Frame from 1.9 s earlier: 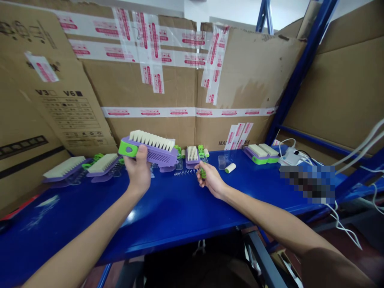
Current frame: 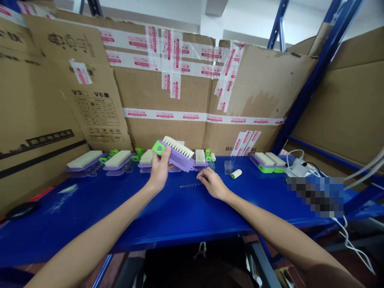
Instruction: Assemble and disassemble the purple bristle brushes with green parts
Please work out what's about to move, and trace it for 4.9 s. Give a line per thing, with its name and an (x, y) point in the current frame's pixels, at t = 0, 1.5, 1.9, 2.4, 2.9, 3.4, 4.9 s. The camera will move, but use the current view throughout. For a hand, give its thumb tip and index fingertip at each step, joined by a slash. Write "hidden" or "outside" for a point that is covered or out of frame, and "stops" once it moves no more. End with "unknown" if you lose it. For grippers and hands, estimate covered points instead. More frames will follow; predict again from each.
purple brush with white bristles: (178, 155) (187, 162) (190, 176) (191, 175) (198, 163) (196, 165) (192, 168)
green plastic end cap: (159, 148) (171, 151) (192, 157) (201, 159) hidden hidden (204, 170)
metal spring with green button: (193, 185) (208, 180) stops
left hand: (169, 146)/(168, 147) (181, 152)/(175, 151) (194, 163)/(193, 167) (186, 154)/(193, 161) (196, 173)/(190, 149) (192, 172)/(195, 152) (190, 177)/(192, 160)
right hand: (200, 176)/(198, 179) (203, 168)/(201, 156) (194, 182)/(206, 148) (197, 173)/(202, 153) (207, 157)/(208, 157) (202, 165)/(205, 157) (194, 174)/(198, 162)

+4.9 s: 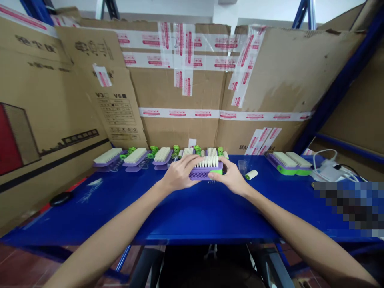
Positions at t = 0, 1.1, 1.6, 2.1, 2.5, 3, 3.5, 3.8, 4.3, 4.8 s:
purple brush with white bristles: (204, 168) (204, 162) (206, 162) (205, 162) (207, 164) (207, 162) (206, 164) (208, 162) (208, 161) (209, 159)
green plastic end cap: (217, 170) (219, 168) (220, 164) (220, 167) (218, 173) (222, 166) stops
left hand: (202, 177)/(204, 159) (204, 171)/(199, 151) (205, 165)/(199, 154) (205, 167)/(200, 155) (207, 173)/(201, 155) (206, 164)/(200, 154) (205, 166)/(200, 155) (206, 168)/(201, 153) (204, 166)/(200, 151) (206, 167)/(198, 150)
right hand: (207, 174)/(210, 162) (211, 172)/(215, 155) (212, 167)/(217, 152) (211, 170)/(215, 152) (208, 176)/(215, 152) (212, 170)/(216, 151) (210, 168)/(217, 152) (215, 162)/(220, 152) (216, 163)/(215, 155) (212, 165)/(223, 150)

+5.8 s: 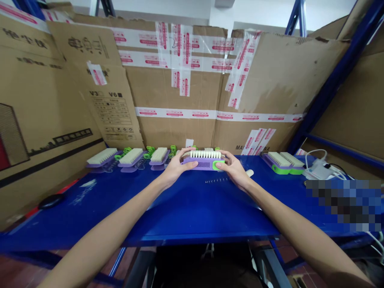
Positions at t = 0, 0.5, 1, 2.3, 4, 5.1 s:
right hand: (214, 165)/(216, 152) (214, 165)/(213, 154) (211, 167)/(215, 150) (210, 168)/(213, 153) (210, 166)/(210, 155) (207, 173)/(211, 154)

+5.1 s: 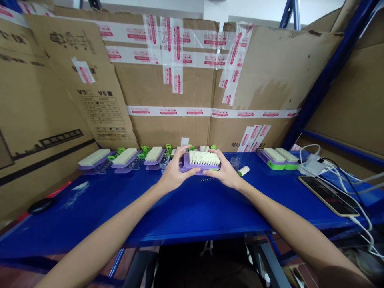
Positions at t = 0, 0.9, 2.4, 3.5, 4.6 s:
purple brush with white bristles: (202, 162) (200, 162) (199, 170) (202, 171) (193, 159)
green plastic end cap: (212, 170) (214, 167) (213, 169) (216, 169) (227, 164)
left hand: (199, 166)/(191, 146) (194, 159)/(193, 150) (201, 184)/(199, 162) (202, 183)/(200, 160) (194, 168)/(189, 148)
right hand: (202, 172)/(206, 152) (202, 168)/(208, 153) (200, 183)/(201, 153) (206, 170)/(205, 159) (212, 164)/(222, 145)

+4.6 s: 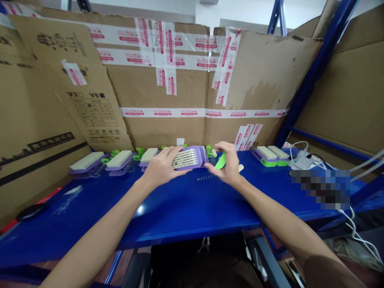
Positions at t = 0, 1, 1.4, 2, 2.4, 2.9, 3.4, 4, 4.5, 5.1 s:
purple brush with white bristles: (188, 158) (169, 147) (173, 148) (180, 148) (191, 156) (192, 159) (194, 158) (195, 161) (198, 159) (198, 160)
green plastic end cap: (221, 162) (199, 173) (195, 182) (193, 186) stops
left hand: (189, 168)/(184, 149) (173, 146)/(174, 146) (175, 148)/(175, 148) (179, 150)/(182, 151) (191, 159)/(191, 157) (193, 163)/(180, 166) (197, 169)/(190, 148) (196, 171)/(194, 153) (194, 170)/(189, 165) (194, 169)/(185, 166)
right hand: (207, 162)/(216, 144) (195, 185)/(194, 162) (192, 197)/(187, 174) (192, 183)/(192, 166) (194, 171)/(202, 152) (196, 169)/(205, 148) (196, 168)/(205, 154) (196, 174)/(202, 150) stops

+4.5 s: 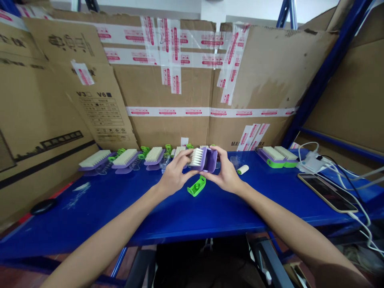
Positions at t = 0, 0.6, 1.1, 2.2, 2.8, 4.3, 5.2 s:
purple brush with white bristles: (202, 159) (202, 159) (202, 158) (200, 159) (203, 162) (197, 159) (192, 161)
left hand: (198, 170)/(193, 165) (198, 169)/(189, 165) (198, 169)/(197, 150) (199, 170)/(190, 146) (195, 165)/(192, 149) (198, 165)/(187, 146) (181, 147)/(184, 147)
right hand: (200, 174)/(208, 147) (200, 174)/(209, 148) (200, 173)/(210, 146) (201, 173)/(211, 149) (199, 178)/(207, 151) (200, 174)/(203, 153) (201, 176)/(202, 155)

